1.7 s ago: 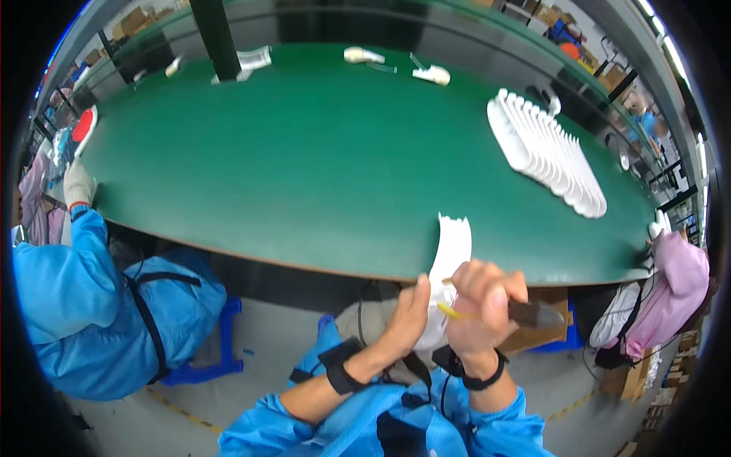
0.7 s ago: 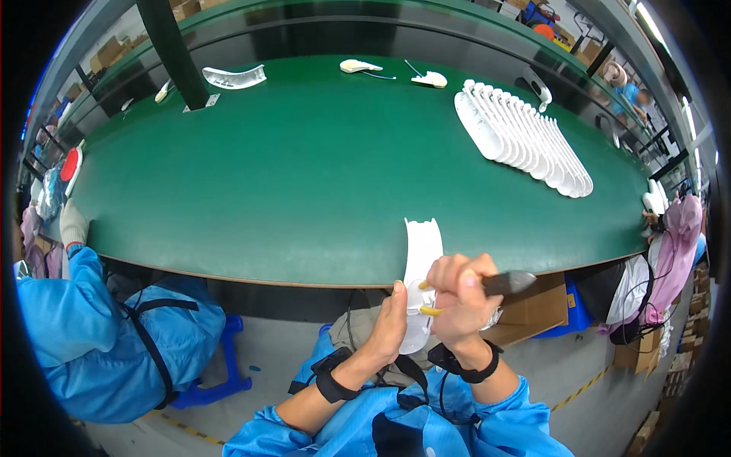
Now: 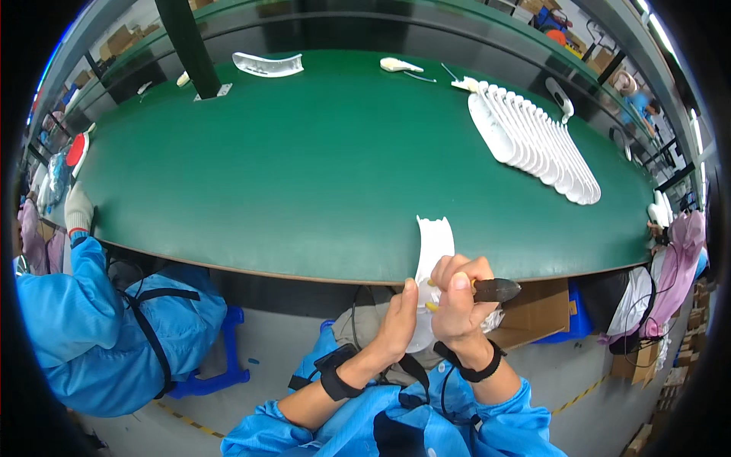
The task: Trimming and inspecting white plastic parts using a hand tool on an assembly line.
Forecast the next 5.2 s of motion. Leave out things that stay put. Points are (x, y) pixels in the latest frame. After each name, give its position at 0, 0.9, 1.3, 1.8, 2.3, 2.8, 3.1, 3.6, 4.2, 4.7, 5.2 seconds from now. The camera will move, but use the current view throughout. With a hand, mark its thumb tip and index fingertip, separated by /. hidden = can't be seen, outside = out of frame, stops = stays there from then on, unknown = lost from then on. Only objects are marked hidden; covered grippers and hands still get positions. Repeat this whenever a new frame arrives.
yellow-handled cutting pliers: (472, 292) (449, 312) (504, 254) (527, 267) (481, 264) (471, 271) (477, 271) (497, 274) (491, 291) (480, 289) (433, 253)
curved white plastic shell: (431, 274) (343, 297) (454, 337) (426, 289) (421, 286) (417, 286) (419, 286) (420, 286) (421, 286) (417, 291) (406, 301)
left hand: (404, 282)/(439, 294) (356, 331)/(421, 290) (394, 320)/(463, 334) (396, 280)/(446, 303) (395, 285)/(438, 306) (391, 286)/(435, 304) (396, 287)/(434, 293) (395, 286)/(435, 300) (393, 286)/(433, 301) (389, 280)/(431, 299) (397, 280)/(433, 297)
right hand: (462, 276)/(464, 287) (429, 322)/(419, 311) (478, 261)/(478, 261) (522, 245)/(511, 266) (479, 237)/(479, 260) (470, 243)/(469, 267) (465, 251)/(467, 271) (478, 256)/(477, 273) (462, 268)/(468, 283) (464, 273)/(465, 287) (407, 245)/(410, 260)

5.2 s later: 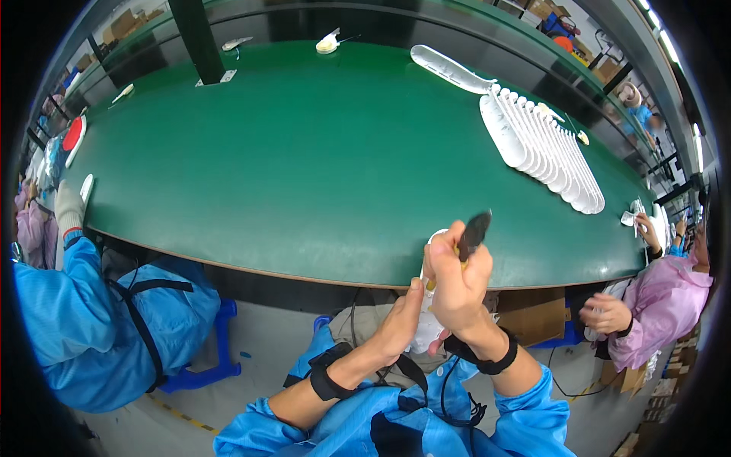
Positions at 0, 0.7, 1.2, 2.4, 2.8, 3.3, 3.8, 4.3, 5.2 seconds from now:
yellow-handled cutting pliers: (460, 254) (494, 280) (464, 263) (547, 232) (536, 254) (534, 246) (510, 265) (529, 248) (483, 298)
curved white plastic shell: (428, 299) (432, 296) (427, 299) (440, 292) (434, 51) (464, 30) stops
curved white plastic shell: (499, 131) (499, 131) (499, 131) (499, 131) (499, 131) (498, 122) (476, 215) (405, 267) (406, 292)
left hand: (417, 278)/(449, 296) (412, 274)/(447, 303) (412, 277)/(443, 308) (403, 266)/(449, 292) (396, 31)/(407, 56) (491, 102)/(482, 112) (435, 196)/(430, 180) (361, 259)/(417, 251) (373, 293)/(418, 299)
right hand: (436, 244)/(437, 259) (476, 264)/(478, 282) (440, 255)/(448, 270) (544, 214)/(540, 227) (527, 247)/(531, 236) (523, 235)/(526, 228) (487, 255)/(495, 243) (520, 250)/(513, 244) (492, 298)/(455, 294)

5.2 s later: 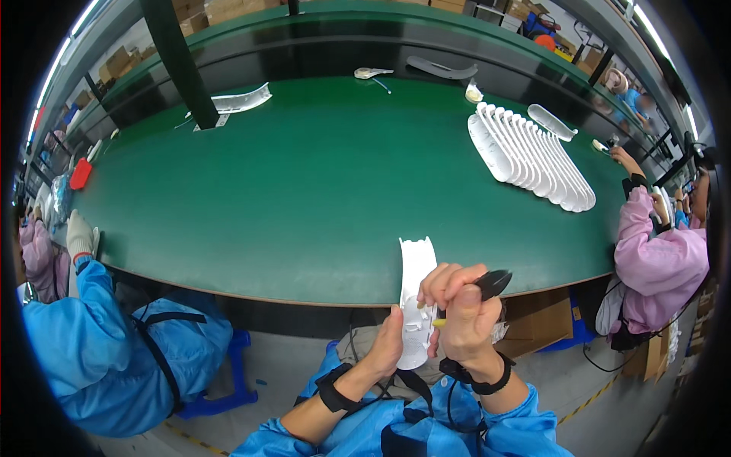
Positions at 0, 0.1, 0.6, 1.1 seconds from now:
yellow-handled cutting pliers: (471, 292) (455, 303) (459, 313) (423, 302)
curved white plastic shell: (416, 300) (414, 302) (410, 304) (402, 308)
left hand: (388, 303)/(427, 306) (393, 306)/(426, 301) (382, 308)/(417, 330) (374, 309)/(412, 333)
right hand: (475, 291)/(450, 292) (441, 301)/(432, 294) (443, 308)/(432, 304) (412, 304)/(405, 300)

